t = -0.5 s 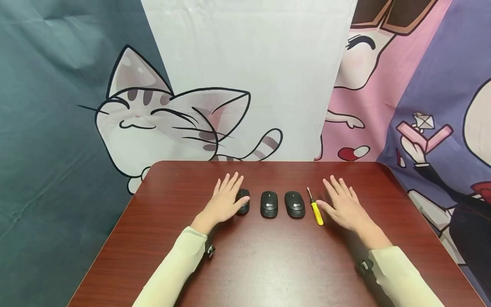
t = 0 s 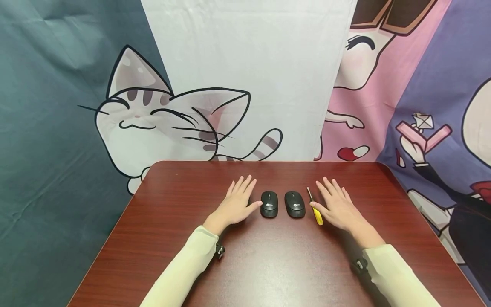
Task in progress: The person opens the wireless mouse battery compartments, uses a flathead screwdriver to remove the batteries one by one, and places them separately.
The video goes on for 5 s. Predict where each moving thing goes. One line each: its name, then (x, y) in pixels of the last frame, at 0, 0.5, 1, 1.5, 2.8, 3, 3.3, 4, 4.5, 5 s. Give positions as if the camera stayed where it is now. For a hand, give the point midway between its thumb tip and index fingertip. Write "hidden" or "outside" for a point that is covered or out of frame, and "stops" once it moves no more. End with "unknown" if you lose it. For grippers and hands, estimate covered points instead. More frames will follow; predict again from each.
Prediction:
black wireless mouse: (295, 205) (295, 205) (295, 205) (295, 205) (297, 206) (297, 206) (298, 205) (293, 198) (290, 196) (283, 200)
left hand: (258, 191) (269, 194) (278, 197) unknown

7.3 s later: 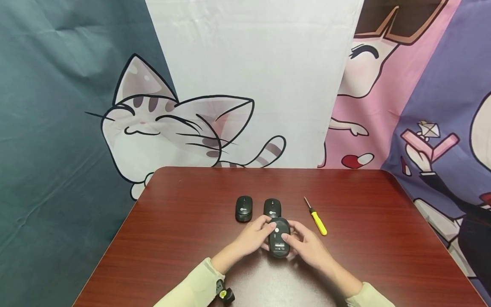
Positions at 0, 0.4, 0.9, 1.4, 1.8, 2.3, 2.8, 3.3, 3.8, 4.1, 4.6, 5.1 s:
black battery cover: (281, 223) (280, 223) (281, 223) (281, 222) (281, 222) (281, 223) (282, 224) (282, 225) (283, 223) (285, 221) (295, 213) (311, 203)
left hand: (276, 227) (275, 226) (274, 225) (277, 230) (277, 232) (276, 233) (277, 235) (279, 237) (278, 237) stops
right hand: (281, 231) (281, 231) (281, 231) (282, 230) (283, 230) (286, 226) (285, 226) (285, 228) (287, 229) (289, 227) (299, 218) (315, 208)

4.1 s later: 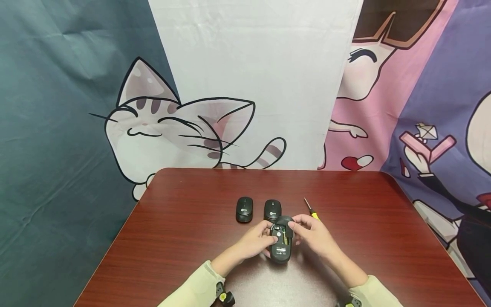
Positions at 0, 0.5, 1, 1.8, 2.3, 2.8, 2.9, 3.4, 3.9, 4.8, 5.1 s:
black battery cover: (285, 221) (295, 213) (310, 204) (325, 203) stops
right hand: (289, 227) (299, 218) (314, 209) (328, 206) (332, 207) (334, 207) (334, 206) (332, 205) (330, 205) (325, 210) (322, 215)

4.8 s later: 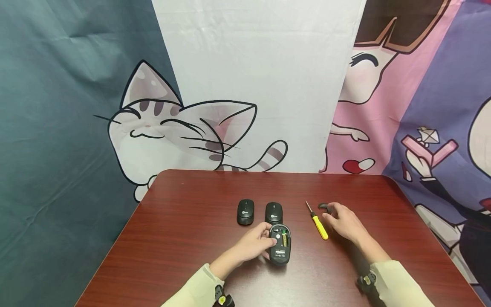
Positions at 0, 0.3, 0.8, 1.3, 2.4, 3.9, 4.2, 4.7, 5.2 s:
black wireless mouse: (280, 244) (280, 244) (281, 246) (282, 246) (279, 234) (279, 227) stops
yellow-handled screwdriver: (317, 221) (317, 221) (316, 220) (317, 221) (323, 205) (333, 203) (330, 205) (330, 209) (332, 213)
gold and green battery: (285, 239) (285, 239) (285, 240) (287, 240) (284, 228) stops
left hand: (277, 239) (277, 239) (278, 240) (279, 241) (276, 231) (275, 225) (274, 224) stops
right hand: (327, 213) (323, 218) (318, 223) (317, 226) (327, 210) (340, 197) (337, 201) (337, 205) (338, 206)

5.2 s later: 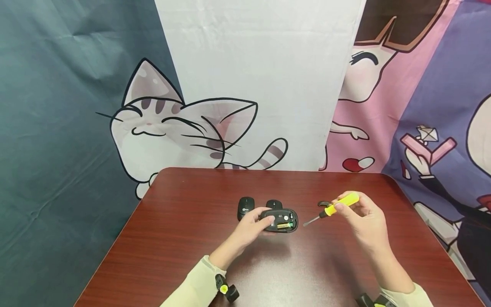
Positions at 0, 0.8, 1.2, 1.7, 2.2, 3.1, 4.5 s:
yellow-handled screwdriver: (331, 210) (322, 212) (316, 214) (318, 215) (317, 219) (312, 223) (323, 217)
right hand: (338, 203) (326, 209) (320, 213) (323, 214) (320, 219) (309, 225) (336, 213)

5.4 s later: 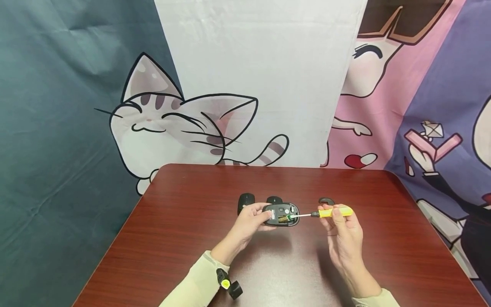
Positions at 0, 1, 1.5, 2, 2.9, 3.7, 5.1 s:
black wireless mouse: (280, 215) (280, 216) (280, 217) (278, 217) (278, 219) (280, 222) (280, 227)
yellow-handled screwdriver: (321, 214) (328, 206) (332, 200) (336, 199) (340, 205) (354, 213) (361, 222)
gold and green battery: (286, 218) (286, 219) (286, 220) (284, 221) (284, 222) (285, 226) (286, 231)
left hand: (273, 213) (272, 213) (272, 214) (270, 214) (271, 216) (272, 219) (273, 223)
right hand: (336, 210) (339, 202) (340, 204) (340, 200) (344, 210) (355, 218) (365, 231)

